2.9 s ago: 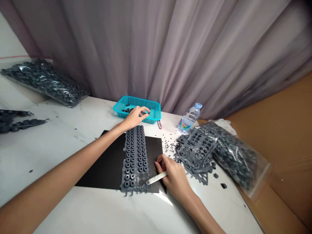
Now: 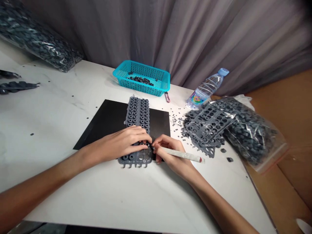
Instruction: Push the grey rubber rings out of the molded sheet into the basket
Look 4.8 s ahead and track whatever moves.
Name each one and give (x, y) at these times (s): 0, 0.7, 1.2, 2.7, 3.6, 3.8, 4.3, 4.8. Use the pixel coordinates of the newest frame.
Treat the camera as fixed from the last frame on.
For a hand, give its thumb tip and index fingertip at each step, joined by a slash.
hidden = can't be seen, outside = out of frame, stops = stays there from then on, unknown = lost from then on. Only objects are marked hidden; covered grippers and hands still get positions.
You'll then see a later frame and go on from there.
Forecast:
white pen-shaped craft knife: (177, 153) (177, 157) (179, 155) (178, 164) (182, 155) (181, 155) (180, 155) (177, 154)
grey rubber ring: (149, 145) (148, 145) (148, 145) hidden (145, 135) (146, 135) (149, 99) (150, 77)
left hand: (147, 147)/(151, 147) (147, 145)/(146, 145) (147, 147)/(148, 147) (150, 135)/(149, 137) (147, 131)/(153, 132) (147, 131)/(154, 133) (147, 120)/(149, 119) (151, 80)/(156, 76)
right hand: (156, 149)/(155, 149) (155, 150)/(155, 152) (155, 151)/(155, 150) (154, 151)/(156, 156) (159, 139)/(160, 143) (159, 139)/(159, 143) (160, 137)/(158, 141) (159, 139)/(156, 145)

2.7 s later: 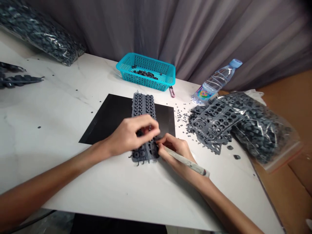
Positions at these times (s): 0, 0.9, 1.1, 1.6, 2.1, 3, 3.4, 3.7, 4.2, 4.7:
white pen-shaped craft knife: (183, 160) (187, 151) (187, 151) (186, 151) (182, 150) (180, 154) (181, 156) (181, 158) (183, 156) (182, 160)
grey rubber ring: hidden (152, 130) (153, 131) (154, 98) (155, 73) hidden hidden hidden hidden hidden
left hand: (156, 130)/(154, 132) (152, 126)/(158, 128) (152, 126)/(159, 128) (152, 115)/(154, 114) (156, 74)/(161, 69) (147, 145)/(149, 146) (147, 145)/(148, 146) (148, 144)/(151, 145) stops
right hand: (158, 146)/(161, 151) (164, 135)/(164, 138) (164, 135)/(164, 139) (165, 132)/(162, 136) (164, 135)/(161, 141) (156, 144)/(156, 148) (157, 146)/(156, 149) (157, 148)/(156, 150) stops

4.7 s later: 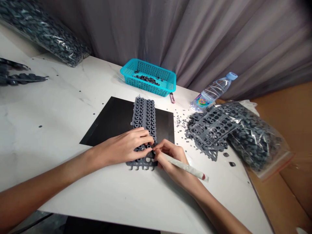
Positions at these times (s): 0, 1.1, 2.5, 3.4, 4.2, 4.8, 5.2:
white pen-shaped craft knife: (181, 165) (182, 159) (182, 168) (182, 156) (181, 158) (180, 161) (181, 161)
left hand: (150, 148)/(151, 149) (152, 146)/(153, 148) (151, 149)/(154, 154) (151, 142)/(154, 143) (150, 140)/(154, 144) (150, 145)/(152, 148) (149, 130)/(148, 132)
right hand: (157, 153)/(157, 155) (158, 152)/(158, 151) (157, 154)/(157, 157) (159, 145)/(159, 142) (158, 146)/(158, 148) (157, 147)/(156, 150) (157, 147)/(157, 151)

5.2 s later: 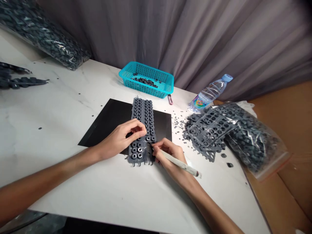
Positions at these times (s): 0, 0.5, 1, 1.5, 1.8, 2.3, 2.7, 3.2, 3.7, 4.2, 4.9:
grey molded rubber sheet: (142, 130) (142, 130) (142, 130) (142, 130) (143, 130) (137, 136) stops
white pen-shaped craft knife: (177, 162) (183, 157) (177, 165) (178, 169) (193, 143) (194, 148) (184, 160) (178, 157) (178, 158) (177, 164) (179, 155)
grey rubber ring: (154, 139) (154, 139) (154, 139) (154, 139) (154, 139) (154, 139) (154, 139) (154, 139) (146, 148) (147, 145) (148, 141)
left hand: (146, 131)/(146, 133) (147, 133)/(151, 133) (151, 138)/(155, 140) (151, 136)/(155, 137) (149, 150)/(152, 134) (148, 150)/(147, 143) (146, 151)/(148, 150) (146, 150)/(148, 150) (146, 149)/(147, 149) (145, 139)/(147, 140) (149, 137)/(154, 140)
right hand: (154, 148)/(154, 152) (162, 140)/(162, 141) (158, 145)/(156, 142) (162, 143)/(159, 141) (188, 128)/(186, 128) (184, 129)/(180, 129) (157, 149)/(158, 152) (155, 150)/(155, 151) (155, 151)/(155, 153) (152, 152)/(154, 157) (157, 144)/(156, 142)

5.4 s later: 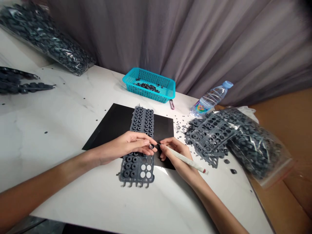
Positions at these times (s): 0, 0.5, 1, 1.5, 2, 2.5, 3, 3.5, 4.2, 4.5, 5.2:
white pen-shaped craft knife: (183, 158) (183, 157) (183, 157) (183, 158) (183, 158) (184, 159) (183, 159) (183, 160) (181, 162) (180, 161) (179, 165)
grey rubber ring: (145, 154) (145, 154) (145, 154) (145, 154) (145, 154) (145, 154) (145, 154) (147, 152) (150, 149) (150, 149) (149, 142)
left hand: (152, 142)/(158, 144) (150, 142)/(156, 142) (152, 142)/(158, 143) (153, 145)/(159, 144) (154, 147)/(159, 144) (152, 92)/(152, 92) (150, 114)/(154, 113) (150, 150)/(152, 150) (151, 151)/(152, 151) (151, 151)/(153, 151) (146, 131)/(147, 132)
right hand: (161, 144)/(162, 144) (162, 143)/(162, 144) (162, 143)/(162, 145) (161, 144)/(161, 145) (161, 144)/(161, 145) (162, 141)/(161, 146) (161, 144)/(161, 146) (160, 149)/(160, 152) (158, 153)/(158, 154) (157, 153)/(158, 154) (157, 157)/(159, 158)

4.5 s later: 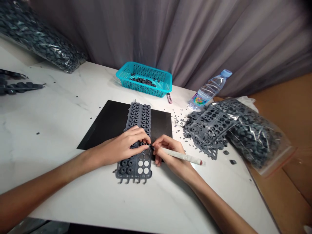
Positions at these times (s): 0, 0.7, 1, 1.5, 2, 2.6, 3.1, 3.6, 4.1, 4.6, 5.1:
grey molded rubber sheet: (137, 139) (138, 141) (138, 141) (138, 141) (138, 141) (138, 141) (136, 144) (136, 144) (136, 144) (138, 146) (138, 146)
white pen-shaped craft knife: (178, 155) (177, 159) (185, 152) (181, 153) (180, 155) (181, 154) (180, 155) (178, 154) (177, 155) (181, 154) (182, 152)
grey rubber ring: (146, 144) (144, 137) (144, 134) (147, 140) hidden hidden hidden hidden hidden hidden hidden
grey rubber ring: (148, 143) (148, 143) (148, 143) (148, 143) (148, 143) (148, 143) (148, 143) (148, 143) (147, 145) (140, 116) (147, 135)
left hand: (148, 146)/(150, 146) (141, 126)/(142, 127) (143, 132)/(145, 131) (146, 136)/(151, 138) (145, 91)/(148, 88) (152, 141)/(153, 132) (146, 147)/(149, 145) (146, 147)/(149, 145) (148, 147)/(149, 146) (139, 115)/(140, 115) (147, 133)/(152, 133)
right hand: (154, 148)/(156, 149) (154, 151)/(156, 153) (159, 141)/(161, 142) (157, 143)/(159, 145) (158, 144)/(158, 146) (157, 145)/(158, 143) (156, 145)/(157, 146) (155, 147)/(155, 148) (155, 148)/(155, 149) (157, 141)/(158, 145) (158, 139)/(159, 143)

